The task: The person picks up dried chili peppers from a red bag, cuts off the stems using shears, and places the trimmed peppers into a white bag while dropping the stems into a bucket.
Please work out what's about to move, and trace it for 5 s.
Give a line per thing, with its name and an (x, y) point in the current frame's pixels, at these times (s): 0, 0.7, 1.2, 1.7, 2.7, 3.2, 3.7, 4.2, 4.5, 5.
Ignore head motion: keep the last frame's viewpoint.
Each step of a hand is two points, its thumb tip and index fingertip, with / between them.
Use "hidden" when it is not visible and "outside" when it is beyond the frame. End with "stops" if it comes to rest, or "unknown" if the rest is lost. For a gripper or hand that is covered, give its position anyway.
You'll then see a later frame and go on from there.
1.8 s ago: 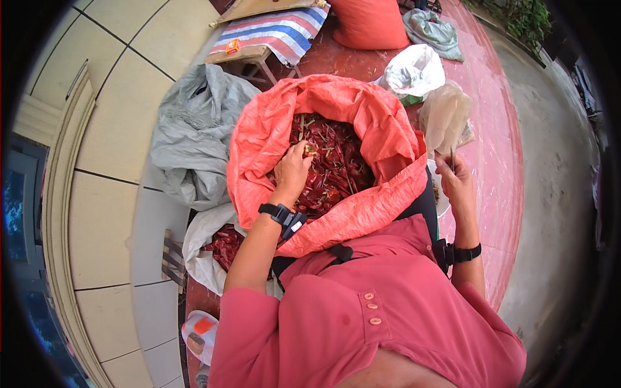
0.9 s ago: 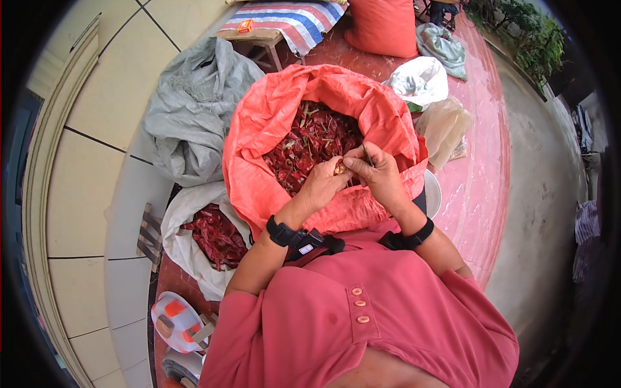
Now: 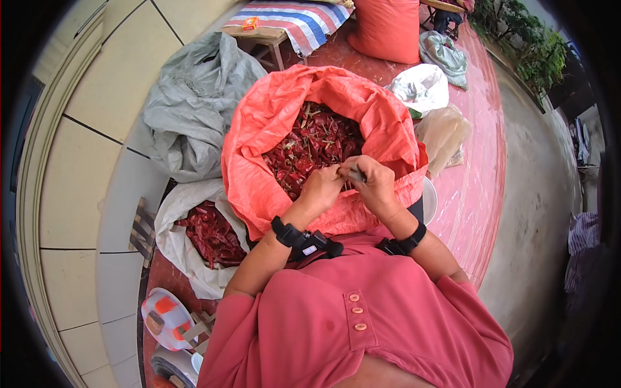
small dark shears: (358, 175) (378, 159) (435, 157) (441, 189) (366, 174) (366, 172) (353, 202) (355, 206) (351, 206) (369, 182)
yellowish dried chili pepper: (338, 176) (337, 181) (216, 204) hidden hidden hidden hidden hidden hidden hidden
dried red chili pepper: hidden hidden hidden hidden (315, 162) (301, 172) (194, 222) hidden hidden hidden
left hand: (344, 177)/(340, 177) (346, 183)/(336, 194) (224, 203)/(217, 201) (230, 202)/(227, 190) (319, 160)/(320, 152) (299, 166)/(299, 153) (199, 226)/(190, 213) (317, 172)/(313, 164) (317, 186)/(311, 175) (317, 168)/(323, 163)
right hand: (346, 172)/(349, 169) (364, 147)/(366, 156) (420, 147)/(418, 150) (436, 182)/(438, 180) (348, 177)/(346, 171) (351, 177)/(351, 165) (351, 208)/(350, 198) (356, 213)/(356, 204) (352, 214)/(352, 206) (350, 185)/(350, 177)

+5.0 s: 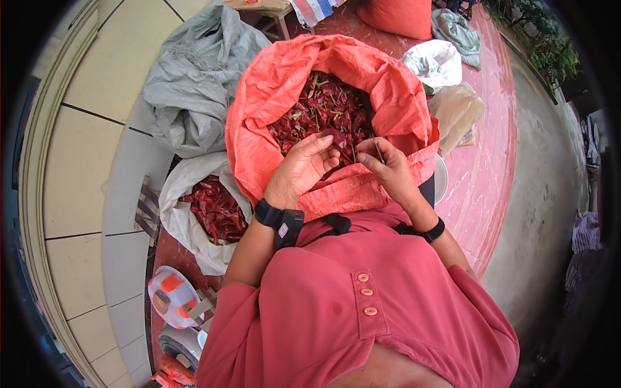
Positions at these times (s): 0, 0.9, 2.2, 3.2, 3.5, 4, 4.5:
small dark shears: (380, 154) (385, 150) (377, 151) (371, 156) (363, 161) (357, 155) (359, 182)
dried red chili pepper: (335, 142) (357, 152) (356, 160) (352, 167) hidden hidden hidden
left hand: (325, 137)/(331, 133) (346, 149)/(351, 146) (347, 160)/(351, 155) (349, 165)/(346, 165) (255, 178)/(264, 169) (201, 216)/(202, 210) (242, 205)/(237, 187)
right hand: (360, 157)/(360, 148) (366, 150)/(365, 148) (364, 158)/(363, 163) (359, 160)/(358, 163) (350, 165)/(349, 168) (345, 160)/(344, 163) (354, 188)/(356, 183)

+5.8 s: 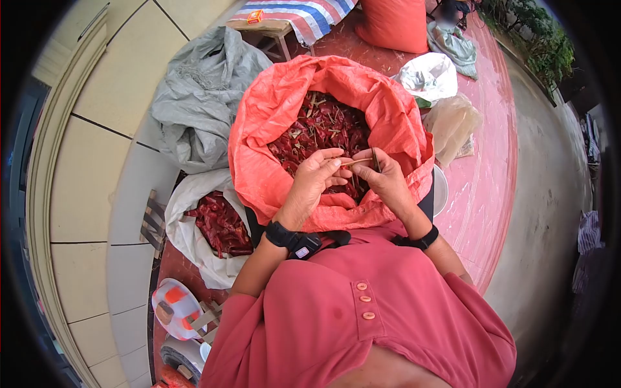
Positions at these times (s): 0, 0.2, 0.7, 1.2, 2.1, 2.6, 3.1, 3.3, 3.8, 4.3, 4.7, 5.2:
small dark shears: (376, 162) (382, 161) (455, 168) (459, 182) (413, 177) (414, 172) (446, 165) (382, 161) (356, 171) (368, 169) (359, 173) (437, 164)
dried red chili pepper: (342, 163) (334, 166) (329, 166) (304, 170) hidden hidden hidden hidden hidden hidden hidden hidden
thin chili stem: (361, 160) (361, 159) (450, 154) hidden hidden hidden hidden hidden hidden hidden hidden hidden
broad dried red chili pepper: hidden hidden hidden hidden hidden (320, 155) (314, 153) (327, 158) (339, 170) (341, 168) (325, 150) (273, 155)
left hand: (335, 157)/(340, 151) (329, 158)/(339, 152) (324, 165)/(332, 157) (297, 167)/(304, 164) (320, 170)/(316, 160) (320, 163)/(315, 154) (306, 147)/(317, 150) (318, 153)/(327, 154) (331, 163)/(338, 155) (338, 173)/(343, 163) (314, 156)/(333, 156) (266, 165)/(282, 163)
right hand: (358, 163)/(356, 157) (364, 161)/(364, 161) (442, 161)/(440, 158) (452, 175)/(452, 176) (408, 175)/(410, 174) (409, 170)/(411, 168) (439, 155)/(437, 155) (366, 166)/(366, 148) (341, 174)/(347, 174) (358, 160)/(354, 171) (341, 172)/(341, 172) (434, 149)/(426, 155)

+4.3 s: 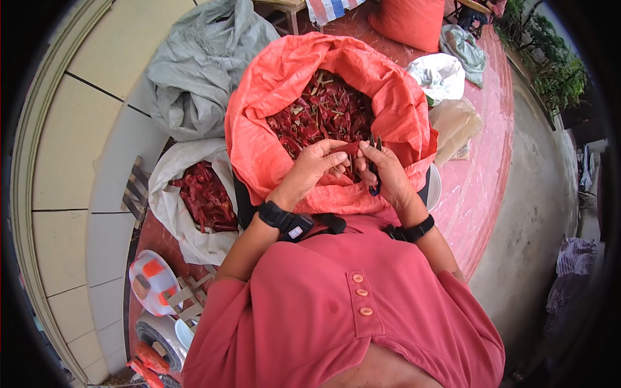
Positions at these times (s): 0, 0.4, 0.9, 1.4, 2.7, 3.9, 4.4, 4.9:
small dark shears: (375, 155) (365, 157) (444, 161) hidden (427, 171) (451, 159) (393, 159) (386, 141)
broad dried red chili pepper: (346, 149) (332, 128) (276, 126) (193, 194) hidden hidden hidden hidden
left hand: (344, 154)/(348, 146) (319, 134)/(339, 136) (268, 137)/(284, 137) (196, 200)/(192, 196) (210, 238)/(209, 234) (301, 108)/(301, 104) (305, 110)/(303, 110) (353, 169)/(355, 165)
right hand: (366, 144)/(360, 155) (347, 154)/(346, 154) (444, 145)/(434, 150) (442, 176)/(446, 185) (420, 168)/(421, 164) (446, 151)/(440, 152) (379, 154)/(374, 156) (351, 129)/(343, 137)

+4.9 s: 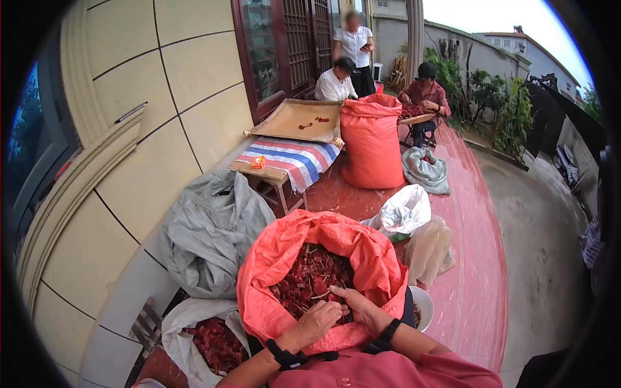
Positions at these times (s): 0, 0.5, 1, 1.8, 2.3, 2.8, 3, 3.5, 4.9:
small dark shears: (359, 291) (349, 280) (353, 273) (348, 291) (350, 291) (383, 299) (423, 294) (424, 302) (359, 292)
dried red chili pepper: hidden (326, 298) (331, 292) (332, 303) (333, 306) (326, 304) (322, 306) (230, 324) hidden
long chili stem: hidden (314, 288) (317, 288) (321, 288) (317, 289) (361, 283) (404, 280) hidden hidden
left hand: (338, 316)/(339, 313) (322, 297)/(323, 295) (339, 294)/(332, 282) (338, 308)/(334, 309) (335, 309)/(330, 307) (333, 305)/(326, 302) (332, 308)/(326, 301) (237, 323)/(228, 315) (331, 322)/(333, 316)
right hand: (333, 288)/(328, 294) (336, 284)/(336, 282) (339, 275)/(338, 271) (332, 295)/(335, 297) (335, 293)/(338, 298) (363, 293)/(367, 291) (411, 286)/(411, 285) (418, 300)/(424, 300) (343, 296)/(342, 292)

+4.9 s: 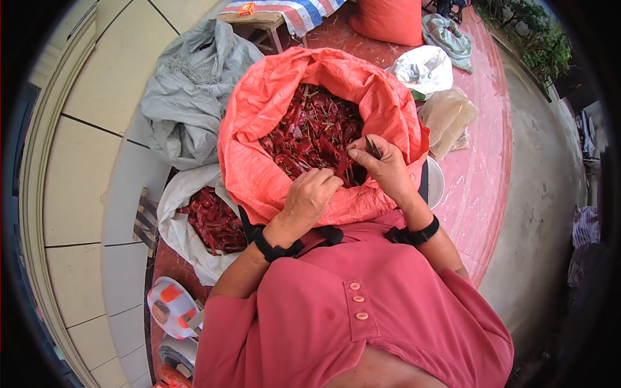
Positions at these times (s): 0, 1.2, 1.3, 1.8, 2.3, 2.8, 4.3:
small dark shears: (374, 149) (367, 161) (370, 175) (452, 169) (444, 172) (448, 174) (366, 163)
dried red chili pepper: (343, 165) (335, 185) (333, 182) (197, 199) hidden hidden hidden
left hand: (334, 187)/(336, 180) (348, 180)/(335, 177) (339, 174)/(327, 175) (204, 195)/(198, 192) (269, 165)/(273, 154) (291, 165)/(292, 160) (347, 169)/(346, 152)
right hand: (352, 152)/(350, 146) (349, 165)/(348, 166) (346, 168)/(345, 163) (444, 161)/(447, 159) (435, 173)/(437, 169) (437, 173)/(437, 169) (344, 162)/(347, 157)

